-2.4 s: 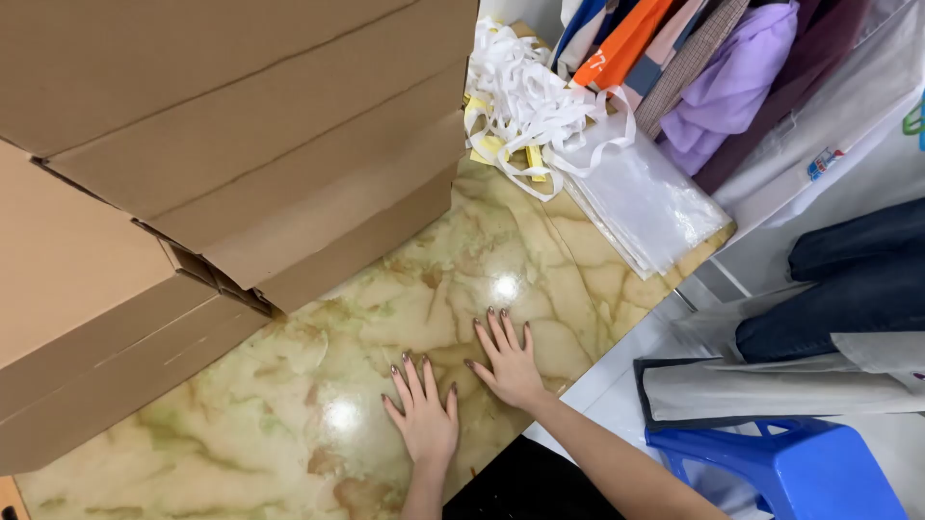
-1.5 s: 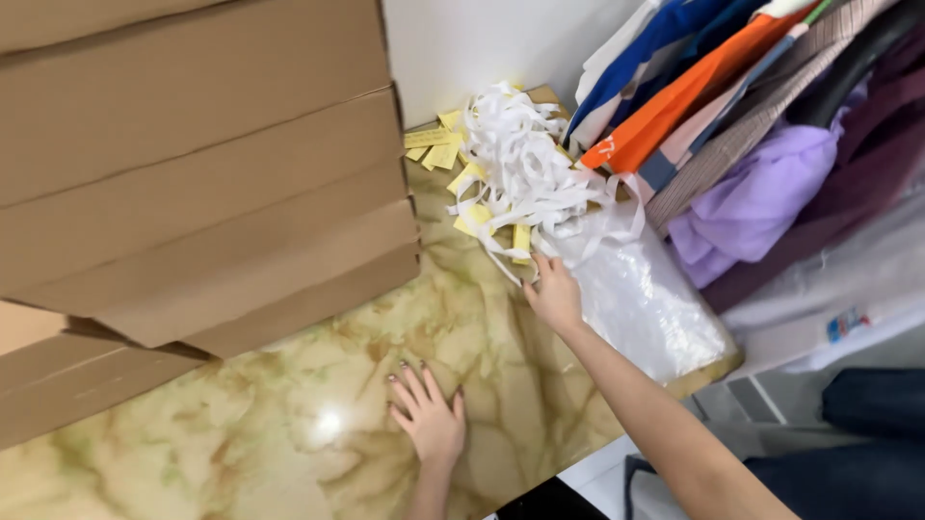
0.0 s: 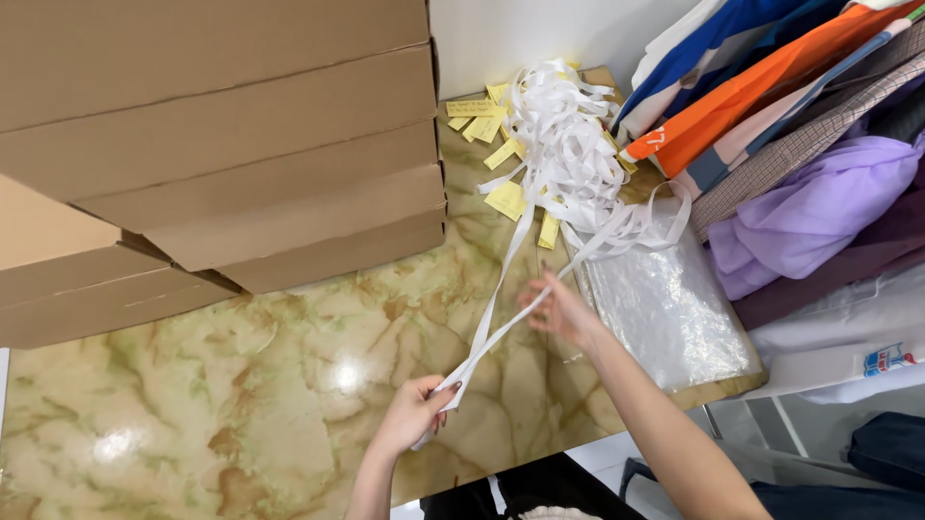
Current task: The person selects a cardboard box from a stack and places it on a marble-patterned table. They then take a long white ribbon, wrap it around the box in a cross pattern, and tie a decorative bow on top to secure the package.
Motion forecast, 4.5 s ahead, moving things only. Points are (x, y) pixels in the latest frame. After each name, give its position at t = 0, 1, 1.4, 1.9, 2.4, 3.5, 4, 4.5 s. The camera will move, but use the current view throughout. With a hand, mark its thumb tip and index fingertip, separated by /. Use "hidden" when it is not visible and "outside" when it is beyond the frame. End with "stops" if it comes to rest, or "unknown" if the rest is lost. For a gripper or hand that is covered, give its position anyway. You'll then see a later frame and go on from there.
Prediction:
long white ribbon: (474, 354) (380, 325) (356, 388) (338, 376) (332, 390) (298, 377) (329, 359) (337, 345)
left hand: (455, 388)/(450, 408) (478, 388)/(431, 323) (239, 403)/(271, 387) (323, 402)/(280, 398) (228, 419)/(233, 418) (184, 427)/(160, 392) (235, 409)/(223, 383) (222, 403)/(199, 383)
right hand: (545, 267)/(527, 285) (451, 348)/(434, 350) (420, 366)/(399, 352) (429, 314)/(426, 286) (433, 373)/(437, 368) (503, 333)/(516, 294) (458, 361)/(455, 331) (465, 338)/(461, 311)

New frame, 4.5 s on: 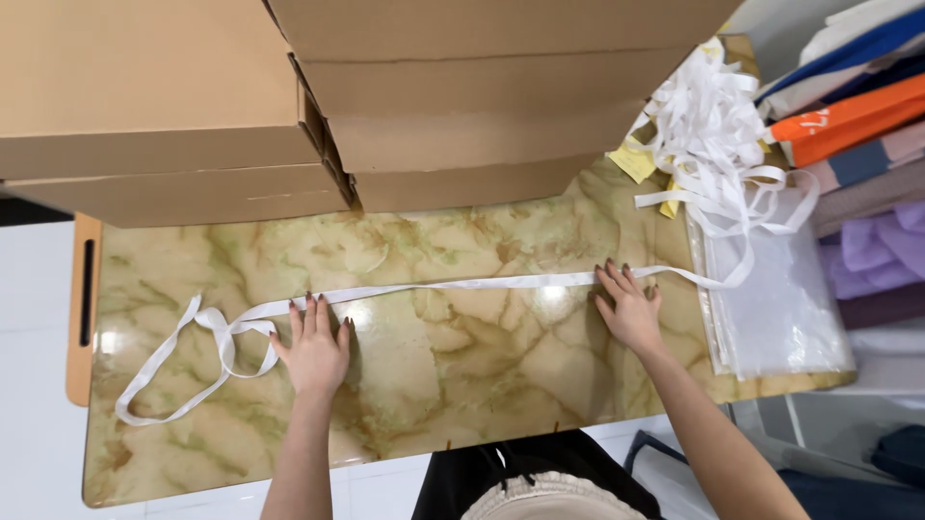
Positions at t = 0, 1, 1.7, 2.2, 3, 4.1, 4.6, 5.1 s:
long white ribbon: (484, 283) (484, 274) (460, 297) (466, 297) (507, 307) stops
left hand: (344, 322)/(322, 298) (358, 304)/(354, 306) (301, 311)/(282, 299) (387, 328)/(370, 297) (393, 274)/(364, 239) unknown
right hand: (598, 298)/(596, 270) (601, 283)/(605, 251) (598, 277)/(610, 256) (528, 299)/(543, 270) (604, 239)/(629, 211) unknown

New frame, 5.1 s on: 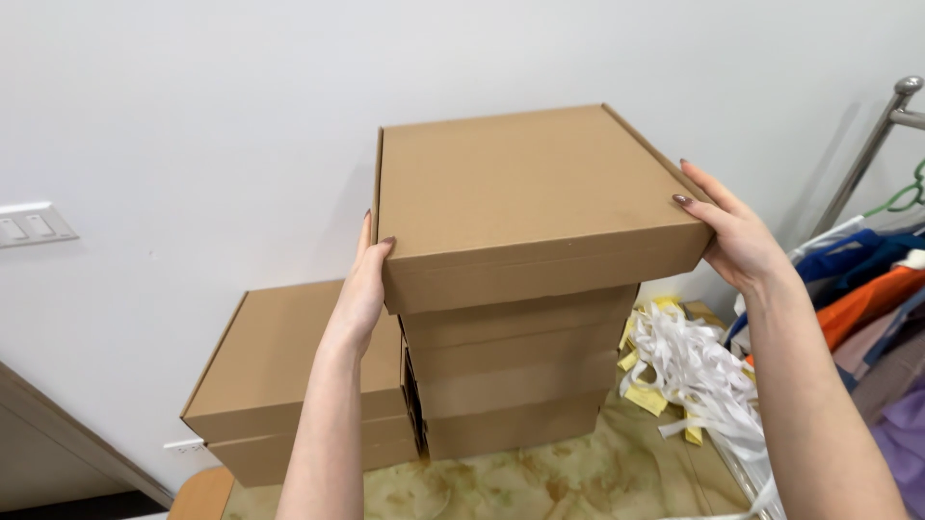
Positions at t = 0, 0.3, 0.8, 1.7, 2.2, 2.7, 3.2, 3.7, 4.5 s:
flat brown cardboard box: (532, 202) (532, 223) (584, 422) outside outside stops
left hand: (384, 244)/(369, 214) (376, 293)/(358, 239) outside outside outside outside outside (351, 486)/(379, 486) (564, 428)/(581, 440)
right hand: (687, 203)/(682, 166) (703, 247)/(715, 200) outside/(868, 450) outside outside outside outside outside (753, 501)/(759, 510)

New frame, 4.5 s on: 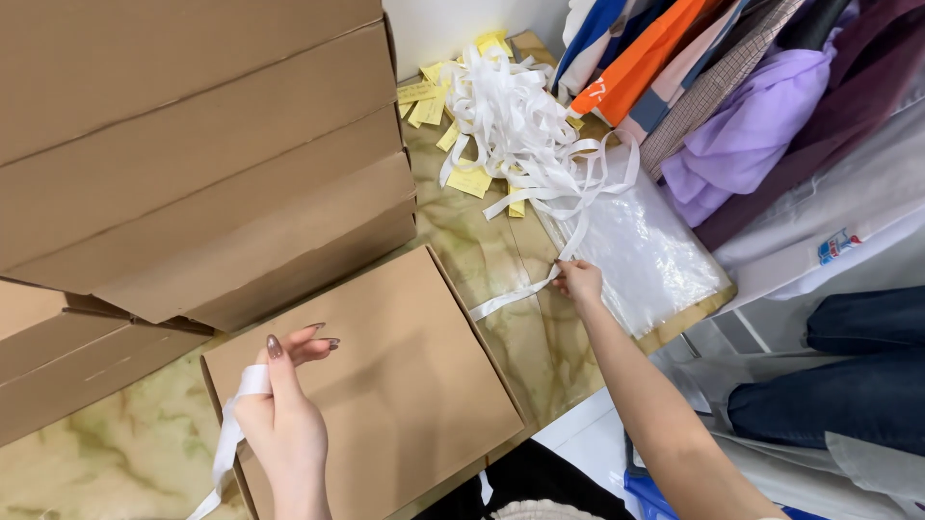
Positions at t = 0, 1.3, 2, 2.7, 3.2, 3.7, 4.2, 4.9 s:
long white ribbon: (506, 299) (534, 280) (378, 340) (322, 335) (315, 316) (273, 320) (210, 396) (232, 467)
left hand: (270, 344)/(315, 336) (309, 351)/(349, 338) (153, 486)/(191, 419) outside outside/(33, 431) outside/(61, 380) outside outside/(58, 339)
right hand: (558, 261)/(562, 268) (682, 171)/(676, 133) (237, 287)/(179, 238) (104, 149)/(3, 88) unknown

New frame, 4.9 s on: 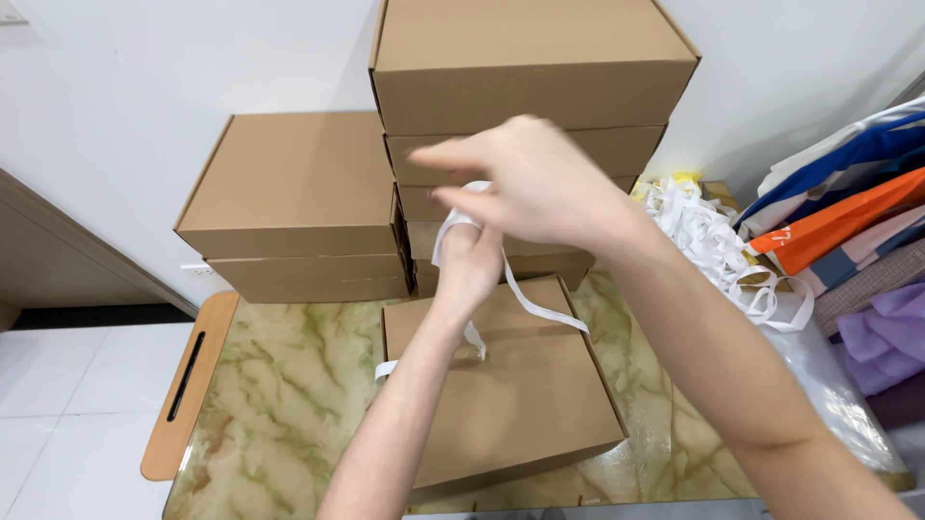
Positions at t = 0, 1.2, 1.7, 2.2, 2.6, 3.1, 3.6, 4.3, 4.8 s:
long white ribbon: (528, 303) (472, 321) (447, 338) (473, 332) (484, 327) (456, 347) (456, 384) (476, 376) (481, 380)
left hand: (508, 207)/(509, 198) (332, 318)/(352, 298) (304, 452)/(295, 433) (413, 356)/(401, 343) (419, 346)/(415, 346) (430, 379)/(425, 384) (462, 440)/(463, 436) (493, 447)/(499, 442) (488, 453)/(497, 433)
right hand: (446, 191)/(414, 161) (622, 199)/(606, 207) (639, 179)/(624, 195) (627, 189)/(624, 211) (628, 188)/(605, 217) (619, 188)/(590, 210) (550, 197)/(527, 214) (433, 254)/(428, 206) (504, 353)/(503, 353)

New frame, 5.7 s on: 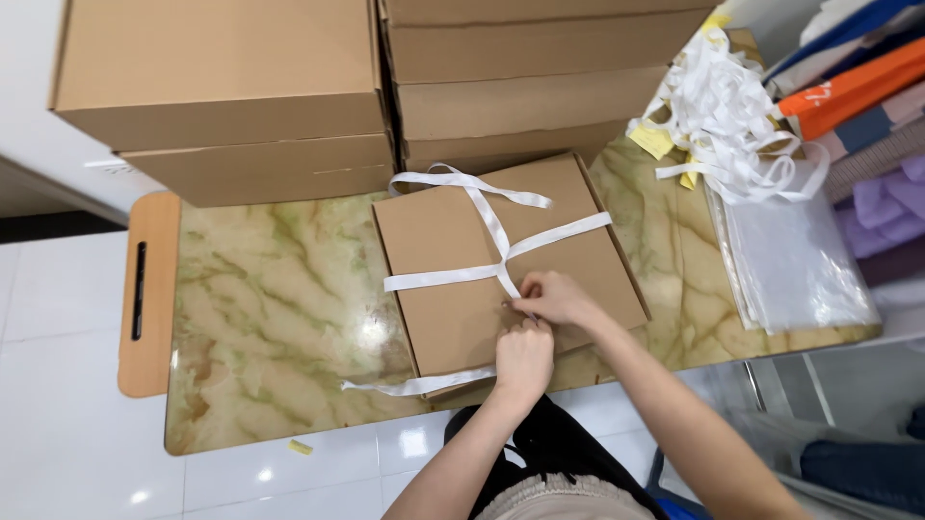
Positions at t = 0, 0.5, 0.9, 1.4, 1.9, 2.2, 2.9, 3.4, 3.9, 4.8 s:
long white ribbon: (503, 264) (511, 262) (515, 262) (517, 264) (514, 255) (511, 252) (506, 245) (510, 260) (519, 280) (515, 277)
flat brown cardboard box: (509, 266) (509, 266) (509, 266) (509, 266) (509, 266) (509, 266) (495, 261) (497, 272) (512, 294) (509, 296)
left hand: (536, 339)/(539, 335) (542, 381)/(537, 376) (584, 440)/(574, 425) (491, 281)/(489, 281) (498, 224)/(508, 215) (491, 216)/(494, 212) (469, 186)/(465, 182) (462, 202)/(457, 202) (455, 230)/(447, 235) (430, 217)/(430, 221)
right hand: (510, 306)/(521, 299) (521, 284)/(524, 293) (527, 291)/(528, 300) (533, 297)/(530, 305) (529, 293)/(524, 301) (527, 291)/(521, 299) (535, 301)/(532, 314) (558, 322)/(553, 333) (590, 321)/(588, 331) (593, 339)/(594, 350)

